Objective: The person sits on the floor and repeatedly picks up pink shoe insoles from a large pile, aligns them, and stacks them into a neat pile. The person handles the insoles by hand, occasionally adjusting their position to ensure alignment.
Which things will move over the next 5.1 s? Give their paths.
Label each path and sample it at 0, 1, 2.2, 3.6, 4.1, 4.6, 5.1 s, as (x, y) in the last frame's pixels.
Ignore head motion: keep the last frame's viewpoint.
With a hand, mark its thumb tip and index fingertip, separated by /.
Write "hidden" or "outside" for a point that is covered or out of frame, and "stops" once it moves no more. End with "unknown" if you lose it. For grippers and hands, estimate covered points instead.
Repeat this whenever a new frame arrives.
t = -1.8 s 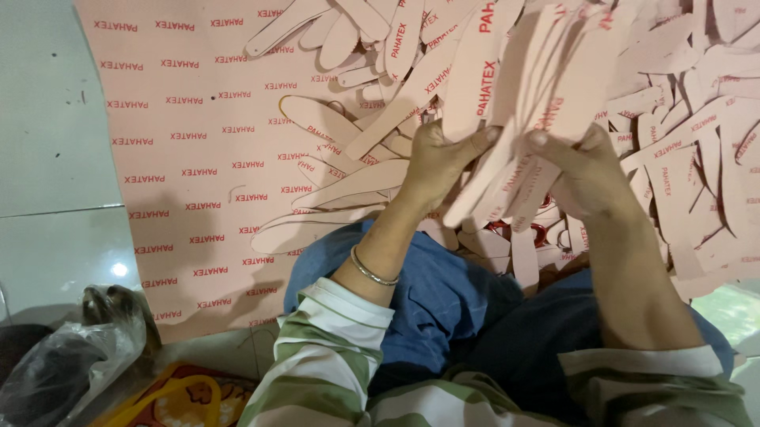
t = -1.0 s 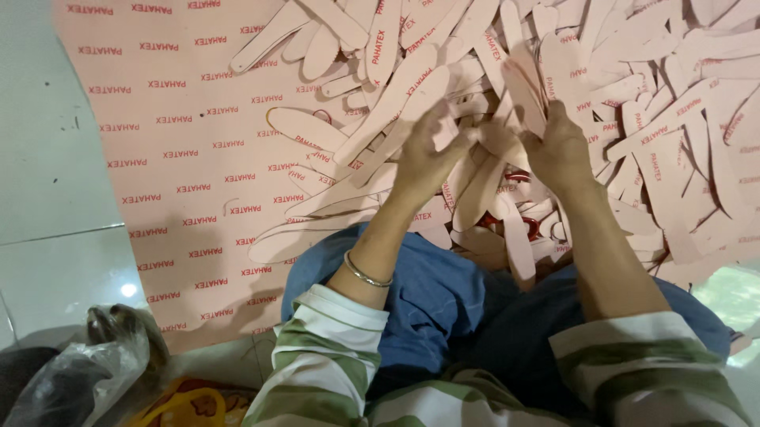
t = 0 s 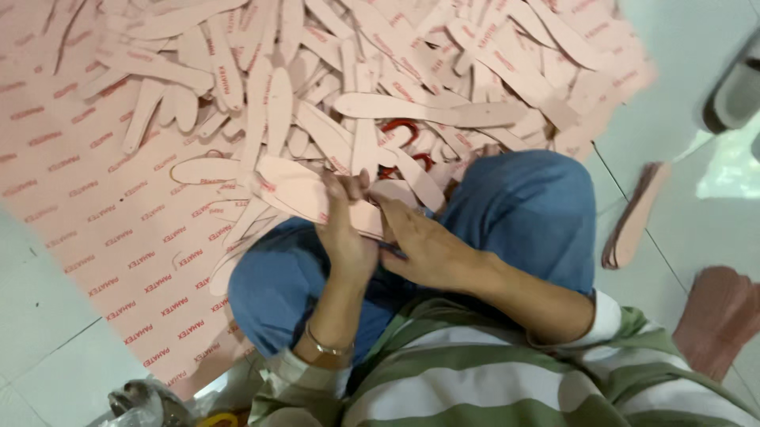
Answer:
bunch of pink insoles: (332, 208) (440, 263) (445, 272) (401, 235) (394, 233) (392, 234) (422, 265)
stack of pink insoles: (635, 215) (635, 215) (699, 201) (479, 245) (469, 241) (466, 236) (443, 260)
left hand: (334, 186)/(342, 180) (453, 240)/(452, 229) (459, 256)/(460, 238) (417, 243)/(383, 212) (414, 241)/(377, 214) (416, 248)/(375, 214) (446, 263)/(439, 244)
right hand: (384, 256)/(372, 188) (648, 222)/(631, 199) (668, 218)/(683, 203) (474, 267)/(475, 236) (468, 268)/(462, 230) (466, 267)/(460, 229) (462, 284)/(443, 237)

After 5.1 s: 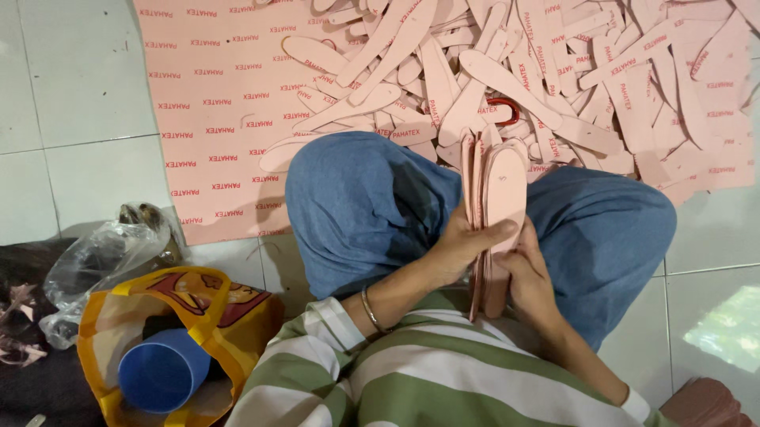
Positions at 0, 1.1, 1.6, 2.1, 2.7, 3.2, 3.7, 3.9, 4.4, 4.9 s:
bunch of pink insoles: (477, 223) (540, 250) (593, 233) (600, 220) (587, 224) (551, 213) (710, 249) (753, 284) (680, 285) (680, 288)
stack of pink insoles: (502, 225) (546, 255) (595, 240) (602, 212) (591, 224) (560, 217) (710, 249) (753, 284) (680, 285) (682, 289)
left hand: (506, 228)/(506, 210) (559, 293)/(568, 270) (544, 290)/(557, 262) (542, 276)/(539, 245) (546, 273)/(538, 244) (528, 267)/(532, 244) (561, 309)/(573, 247) (542, 270)/(547, 223) (468, 200)/(466, 170) (443, 180)/(441, 152)
right hand: (505, 258)/(507, 210) (557, 228)/(586, 184) (606, 198)/(672, 178) (552, 208)/(636, 162) (543, 233)/(630, 176) (516, 249)/(539, 208) (664, 275)/(679, 258) (730, 262)/(757, 262) (667, 264)/(697, 284) (659, 268)/(710, 290)

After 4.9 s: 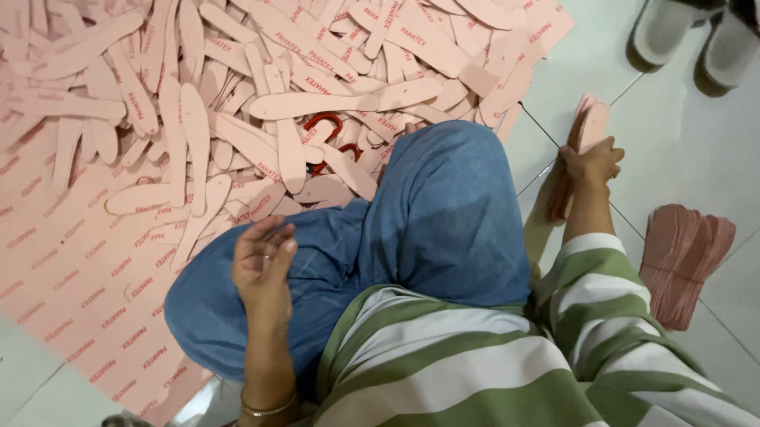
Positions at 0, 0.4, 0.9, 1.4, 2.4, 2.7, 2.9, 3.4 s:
pink insole: (197, 145) (197, 145) (197, 145) (199, 134) (231, 115) (226, 115) (236, 120) (252, 103)
pink insole: (173, 139) (173, 139) (175, 130) (176, 122) (199, 111) (201, 109) (205, 117) (205, 102)
pink insole: (313, 104) (313, 104) (313, 104) (321, 102) (253, 91) (251, 101) (252, 108) (278, 70)
left hand: (292, 244)/(272, 223) (181, 219)/(154, 206) (200, 145)/(162, 126) (218, 158)/(161, 130) (236, 119)/(245, 114) (238, 121)/(250, 121) (242, 122)/(252, 124) (224, 121)/(231, 106)
right hand: (554, 149)/(607, 137) (558, 108)/(631, 65) (299, 102)/(285, 63) (304, 122)/(302, 87) (243, 81)/(240, 71) (239, 94)/(233, 82) (240, 100)/(235, 92) (263, 56)/(255, 48)

